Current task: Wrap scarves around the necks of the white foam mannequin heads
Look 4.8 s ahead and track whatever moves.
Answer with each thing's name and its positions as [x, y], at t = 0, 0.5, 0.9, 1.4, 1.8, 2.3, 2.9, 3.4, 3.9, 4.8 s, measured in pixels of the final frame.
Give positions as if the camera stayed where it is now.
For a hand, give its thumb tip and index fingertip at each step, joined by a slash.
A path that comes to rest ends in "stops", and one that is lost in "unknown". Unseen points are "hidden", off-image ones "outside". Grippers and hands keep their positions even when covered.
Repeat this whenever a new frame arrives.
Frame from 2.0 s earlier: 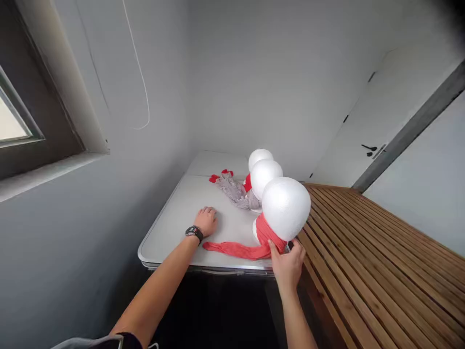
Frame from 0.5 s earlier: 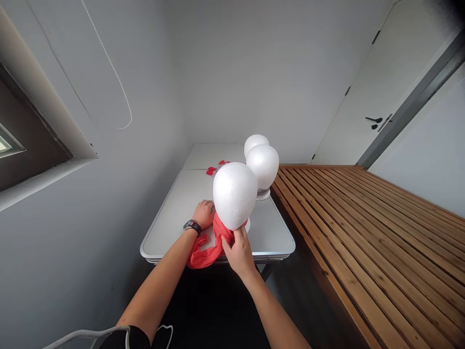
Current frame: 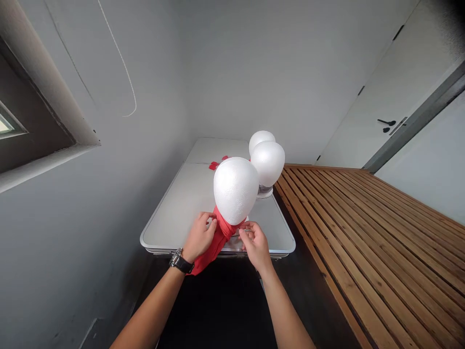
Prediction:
white foam mannequin head: [235, 192] [235, 192] [235, 192] [235, 192] [235, 192] [235, 192] [222, 190] [195, 163] [183, 152] [183, 152]
white foam mannequin head: [267, 165] [267, 165] [267, 165] [267, 165] [267, 165] [267, 165] [267, 165] [267, 165] [267, 165] [275, 156]
coral pink scarf: [219, 238] [223, 234] [221, 236] [211, 224] [214, 217] [209, 207] [198, 210] stops
left hand: [215, 218]/[218, 217] [224, 231]/[229, 239] [224, 227]/[227, 237] [201, 214]/[205, 218] [199, 194]/[199, 195] [210, 220]/[203, 200] [225, 222]/[215, 206] unknown
right hand: [241, 228]/[241, 226] [231, 224]/[236, 235] [233, 225]/[238, 239] [256, 216]/[257, 224] [265, 203]/[264, 201] [261, 221]/[258, 210] [248, 244]/[244, 235] [238, 255]/[233, 245] [263, 227]/[262, 217] [263, 163]/[295, 142]

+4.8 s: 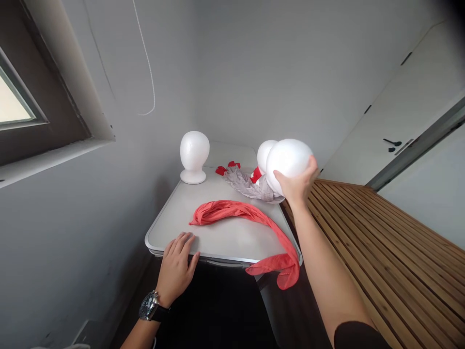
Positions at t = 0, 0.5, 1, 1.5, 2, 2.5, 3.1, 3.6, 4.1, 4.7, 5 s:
white foam mannequin head: [288, 167] [304, 175] [349, 197] [253, 214] [251, 214] [253, 220] stops
light grey scarf: [248, 186] [252, 213] [263, 278] [237, 298] [234, 297] [240, 307] [240, 307] [236, 311] [234, 294] [246, 267] [239, 263]
left hand: [197, 252]/[198, 237] [197, 252]/[197, 236] [213, 259]/[217, 248] [221, 255]/[219, 242] [217, 240]/[219, 234] [233, 260]/[229, 260] [231, 265]/[234, 271] [239, 255]/[234, 274] [218, 244]/[219, 254] [238, 256]/[232, 269] [218, 246]/[222, 254]

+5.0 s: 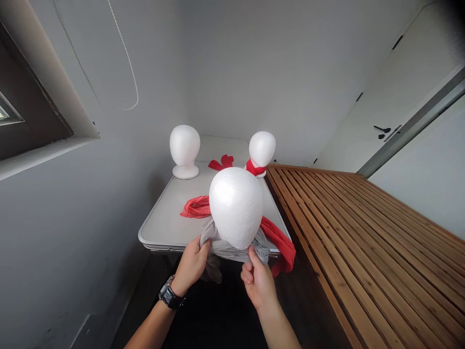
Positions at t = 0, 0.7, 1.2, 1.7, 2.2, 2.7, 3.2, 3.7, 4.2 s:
white foam mannequin head: [236, 207] [236, 207] [236, 207] [236, 207] [236, 207] [236, 207] [236, 207] [236, 207] [229, 218]
light grey scarf: [232, 252] [229, 243] [232, 263] [228, 261] [225, 259] [262, 275] [294, 204] [270, 218] [273, 215]
left hand: [210, 237]/[214, 244] [204, 223]/[209, 221] [219, 248]/[221, 253] [213, 247]/[215, 252] [209, 242]/[216, 249] [186, 228]/[188, 234] [191, 175]/[192, 178] [200, 217]/[194, 205] [228, 248]/[226, 235]
right hand: [250, 245]/[251, 258] [267, 235]/[266, 243] [226, 268]/[209, 292] [231, 258]/[225, 269] [235, 258]/[227, 265] [295, 268]/[280, 267] [308, 190]/[305, 195] [273, 223]/[275, 213] [248, 253]/[239, 247]

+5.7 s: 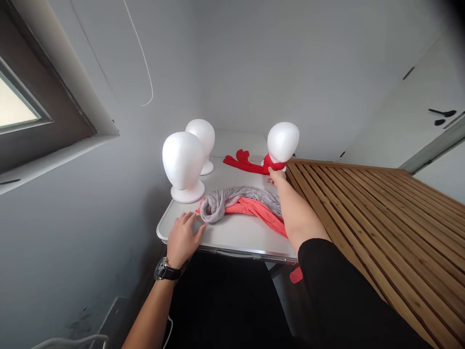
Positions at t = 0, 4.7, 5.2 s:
white foam mannequin head: [282, 144] hidden outside
coral pink scarf: [253, 208] [288, 179] [274, 190]
light grey scarf: [240, 197] [296, 202] [286, 212]
bright red scarf: [253, 166] hidden [423, 193]
left hand: [202, 226]/[197, 215] [285, 147]/[286, 144] [263, 190]/[252, 165]

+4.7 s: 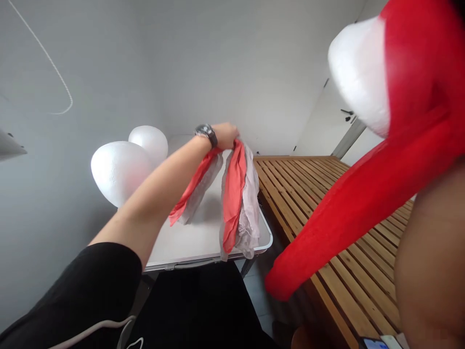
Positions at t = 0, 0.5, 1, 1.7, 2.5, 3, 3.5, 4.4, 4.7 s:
white foam mannequin head: hidden [366, 92] [305, 99] [176, 215] [149, 227] stops
coral pink scarf: [234, 179] [224, 191] [215, 186] [196, 225] stops
light grey scarf: [248, 199] [244, 209] [241, 204] [238, 220] stops
bright red scarf: hidden [317, 178] [275, 194] [192, 267] [195, 267] [193, 259] [196, 266] [190, 267] [197, 266]
left hand: [231, 149]/[232, 146] [221, 192]/[209, 169] [209, 190]/[202, 183] [177, 246]/[179, 241] [188, 261]/[191, 257] [193, 256]/[193, 278] [179, 260]/[177, 280] [182, 269]/[184, 291] [163, 265]/[169, 274]

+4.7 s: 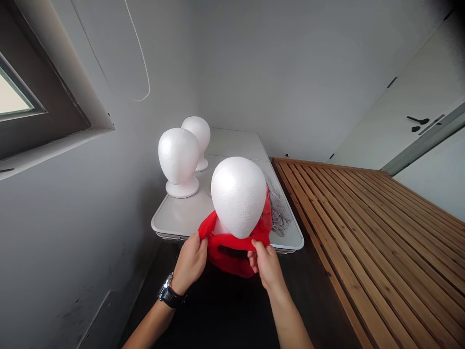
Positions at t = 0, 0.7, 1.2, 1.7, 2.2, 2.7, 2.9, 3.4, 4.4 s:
white foam mannequin head: [238, 198] [238, 198] [238, 198] [238, 198] [238, 198] [238, 198] [238, 198] [224, 201] [156, 190]
bright red scarf: [232, 245] [240, 226] [238, 226] [235, 221] [298, 212] [300, 228] [282, 189] stops
left hand: [207, 236]/[211, 244] [194, 219]/[199, 229] [190, 218]/[193, 222] [186, 213]/[190, 211] [202, 183]/[202, 184] [223, 188]/[218, 178] [224, 220]/[216, 199] [226, 232]/[217, 218] [169, 224]/[151, 210]
right hand: [251, 239]/[249, 257] [293, 220]/[287, 217] [280, 212]/[288, 220] [278, 202]/[285, 209] [282, 175]/[282, 179] [270, 190]/[271, 185] [260, 209]/[259, 203] [241, 238]/[234, 233] [250, 238]/[245, 235]

